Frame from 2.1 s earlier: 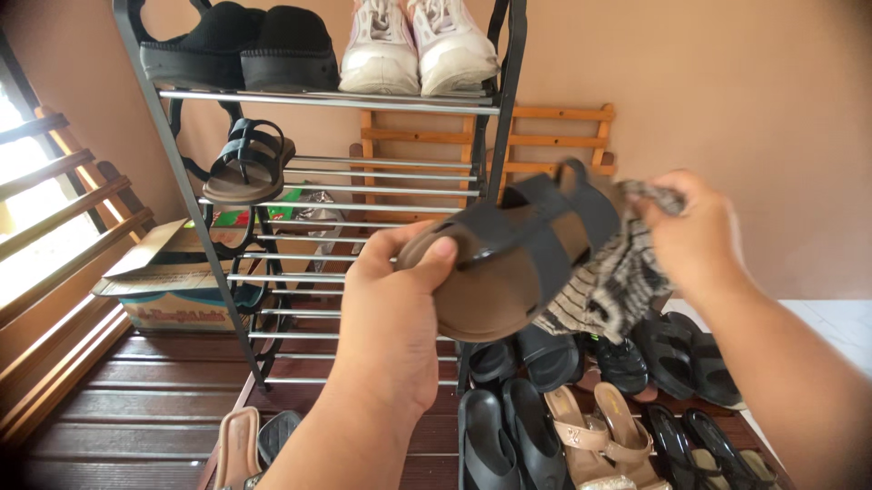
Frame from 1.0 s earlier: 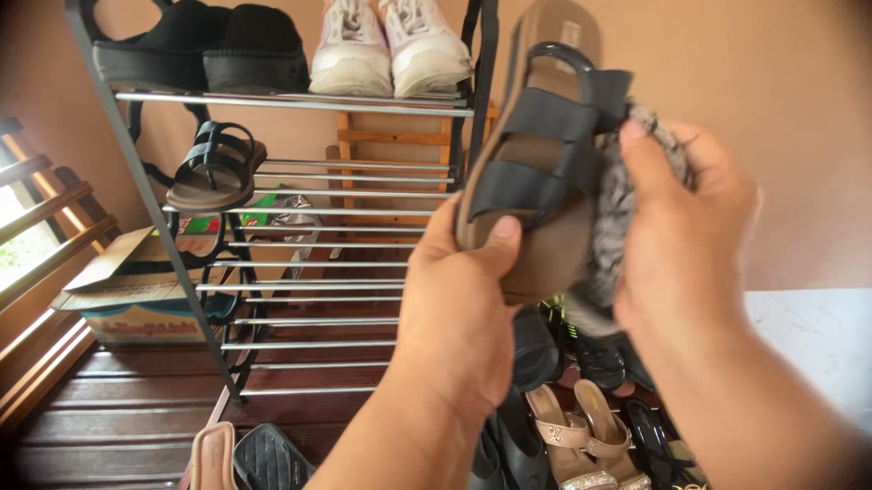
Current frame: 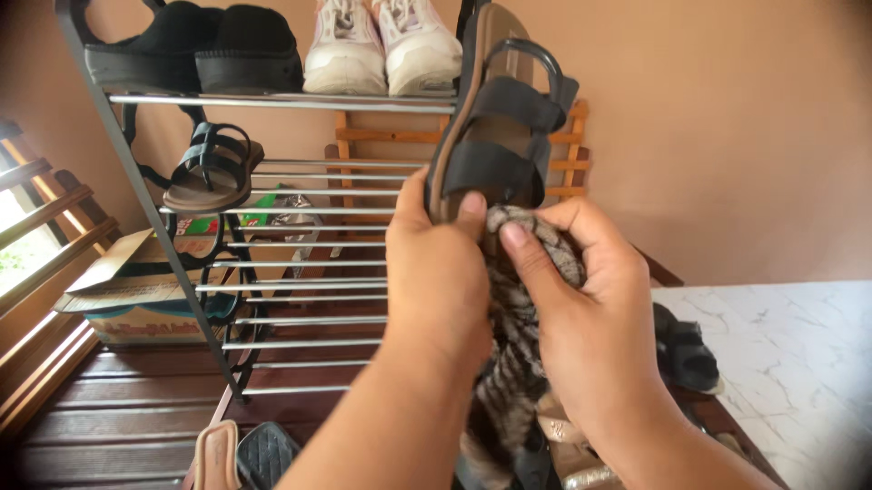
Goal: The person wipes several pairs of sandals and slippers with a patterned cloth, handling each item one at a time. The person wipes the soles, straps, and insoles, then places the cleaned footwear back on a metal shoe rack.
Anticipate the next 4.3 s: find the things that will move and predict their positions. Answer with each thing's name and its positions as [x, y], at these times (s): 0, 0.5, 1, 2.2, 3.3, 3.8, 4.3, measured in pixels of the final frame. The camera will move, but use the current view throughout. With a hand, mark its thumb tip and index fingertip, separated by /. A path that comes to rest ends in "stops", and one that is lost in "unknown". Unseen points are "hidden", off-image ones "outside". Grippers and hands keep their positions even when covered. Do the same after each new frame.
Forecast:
brown sandal with black straps: [500, 133] [490, 171] [498, 172] [545, 216] [509, 185] [508, 176] [593, 193]
grey and black patterned cloth: [515, 313] [530, 274] [548, 248] [617, 283] [552, 236] [561, 241] [478, 320]
left hand: [482, 185]/[476, 148] [484, 221]/[479, 198] [499, 221]/[488, 197] [501, 285]/[499, 224] [490, 232]/[470, 207] [499, 254]/[477, 221] [585, 288]/[550, 213]
right hand: [530, 200]/[533, 209] [548, 185]/[551, 193] [579, 151]/[591, 152] [567, 145]/[567, 145] [550, 225]/[530, 212] [548, 247]/[530, 223] [622, 208]/[612, 211]

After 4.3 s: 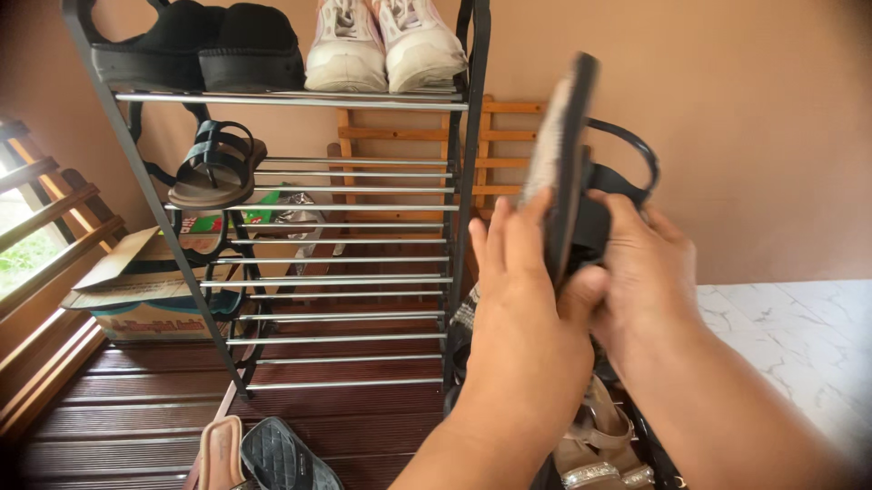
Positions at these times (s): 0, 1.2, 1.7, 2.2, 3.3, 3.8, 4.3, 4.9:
brown sandal with black straps: [575, 184] [476, 240] [387, 235] [387, 237] [513, 283] [408, 243] [418, 238] [428, 203]
grey and black patterned cloth: [467, 313] [569, 270] [530, 310] [524, 289] [636, 281] [552, 327] [563, 351] [511, 320]
left hand: [567, 278]/[531, 205] [470, 227]/[490, 224] [394, 157]/[490, 211] [401, 154]/[457, 201] [468, 251]/[484, 247] [476, 201]/[516, 213] [487, 195]/[520, 217] [405, 156]/[465, 168]
right hand: [605, 199]/[596, 202] [586, 261]/[601, 230] [532, 301]/[511, 269] [512, 251]/[491, 225] [692, 180]/[665, 167] [539, 241]/[520, 202] [540, 181]/[542, 171] [530, 207]/[525, 197]

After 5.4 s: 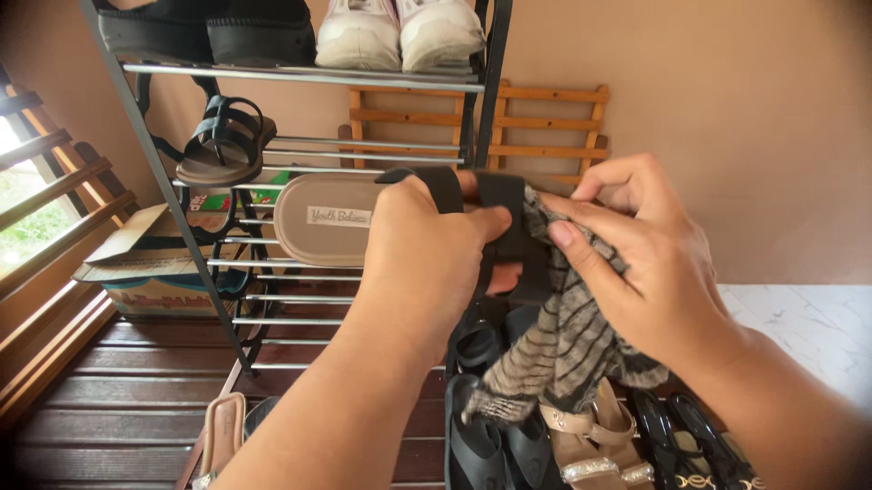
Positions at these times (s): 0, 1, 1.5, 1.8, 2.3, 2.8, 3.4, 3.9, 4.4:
brown sandal with black straps: [450, 204] [437, 238] [442, 275] [536, 347] [579, 402] [567, 405] [544, 376] [518, 397] [513, 383]
grey and black patterned cloth: [565, 320] [546, 355] [528, 383] [622, 332] [566, 207] [514, 188] [525, 149] [538, 212] [508, 219]
left hand: [506, 207]/[496, 200] [496, 223]/[483, 237] [479, 232]/[463, 250] [563, 312]/[539, 312] [640, 383]/[612, 380] [622, 378]/[599, 369] [546, 327]/[572, 334] [523, 368]/[527, 379] [535, 362]/[517, 376]
right hand: [553, 235]/[548, 202] [566, 249]/[581, 226] [524, 252]/[527, 242] [533, 181]/[526, 187] [533, 142]/[527, 147] [482, 179]/[477, 145] [486, 137]/[482, 131] [522, 225]/[516, 212] [533, 217]/[516, 220]

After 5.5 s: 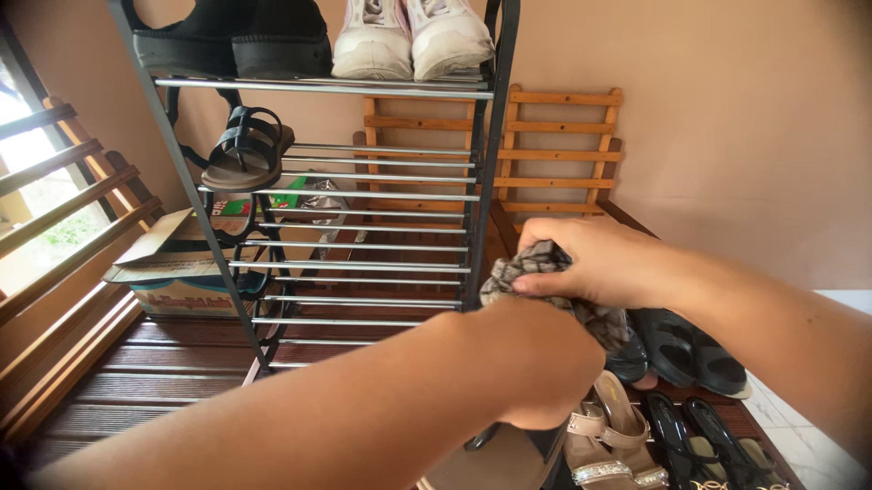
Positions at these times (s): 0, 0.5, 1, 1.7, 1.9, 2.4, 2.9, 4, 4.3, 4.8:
brown sandal with black straps: [501, 433] [479, 404] [458, 289] [489, 318] [513, 316] [466, 270] [501, 276] [553, 366] [538, 344] [537, 195]
grey and black patterned cloth: [538, 279] [534, 252] [551, 351] [556, 236] [527, 178] [542, 320] [649, 250] [563, 158] [585, 243] [600, 306]
left hand: [532, 388]/[533, 393] [509, 364]/[514, 367] [500, 281]/[490, 271] [543, 291]/[513, 283] [556, 293]/[526, 287] [507, 242]/[491, 252] [529, 234]/[515, 252] [615, 336]/[573, 324] [564, 276]/[527, 287] [504, 183]/[520, 177]
right hand: [514, 284]/[527, 261] [529, 261]/[538, 209] [550, 358]/[531, 304] [569, 223]/[529, 214] [535, 159]/[507, 175] [538, 301]/[539, 249] [655, 228]/[625, 236] [547, 151]/[525, 143] [606, 222]/[569, 221] [575, 319]/[566, 301]

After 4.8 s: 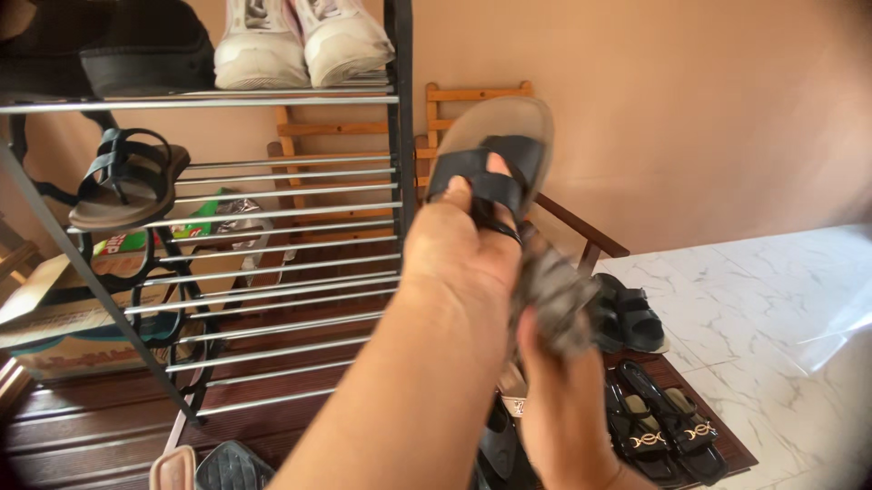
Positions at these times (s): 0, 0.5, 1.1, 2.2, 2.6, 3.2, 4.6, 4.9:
brown sandal with black straps: [484, 191] [470, 162] [501, 150] [386, 169] [407, 203] [429, 188] [468, 213] [432, 190]
grey and black patterned cloth: [552, 297] [515, 258] [524, 280] [476, 285] [451, 179] [476, 176] [530, 208] [526, 288]
left hand: [450, 181]/[465, 174] [433, 162]/[447, 154] [447, 194]/[481, 194] [261, 21]/[310, 79] [317, 37]/[342, 91] [335, 41]/[366, 110] [398, 50]/[403, 91] [334, 23]/[350, 58]
right hand: [530, 312]/[520, 294] [494, 321]/[493, 247] [521, 244]/[559, 176] [501, 272]/[479, 146] [419, 45]/outside [426, 41]/[428, 3] [560, 104]/[479, 98] [572, 126]/[489, 93]

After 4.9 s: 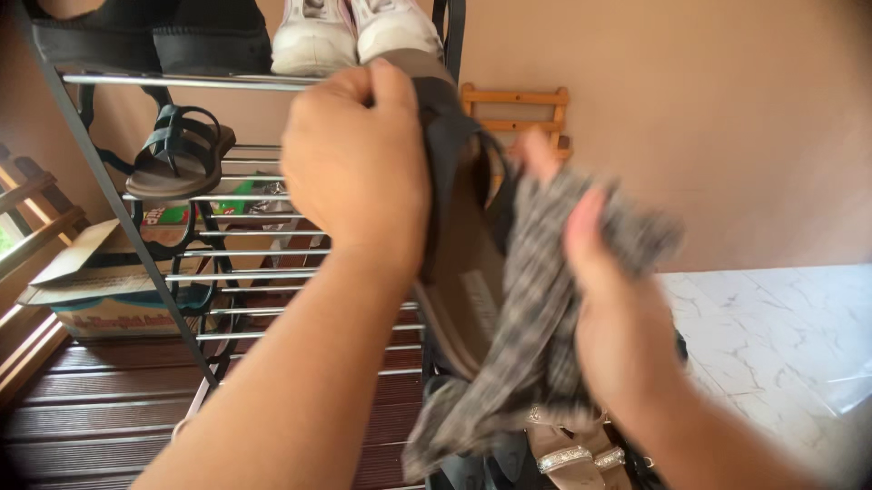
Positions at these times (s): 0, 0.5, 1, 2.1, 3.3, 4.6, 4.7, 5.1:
brown sandal with black straps: [456, 211] [450, 206] [456, 201] [431, 172] [455, 307] [464, 232] [452, 253] [352, 361]
grey and black patterned cloth: [542, 306] [511, 341] [483, 371] [507, 402] [612, 349] [509, 380] [527, 382] [541, 386]
left hand: [384, 58]/[393, 88] [365, 77]/[380, 120] [375, 82]/[391, 109] [324, 69]/[350, 124] [540, 196]/[508, 230] [517, 206]/[498, 216] [486, 184]/[461, 196] [370, 297]/[357, 288]
right hand: [595, 164]/[518, 128] [491, 339]/[547, 271] [463, 397]/[502, 295] [538, 377]/[509, 328] [594, 264]/[553, 241] [508, 399]/[537, 298] [523, 392]/[550, 319] [529, 369]/[546, 338]

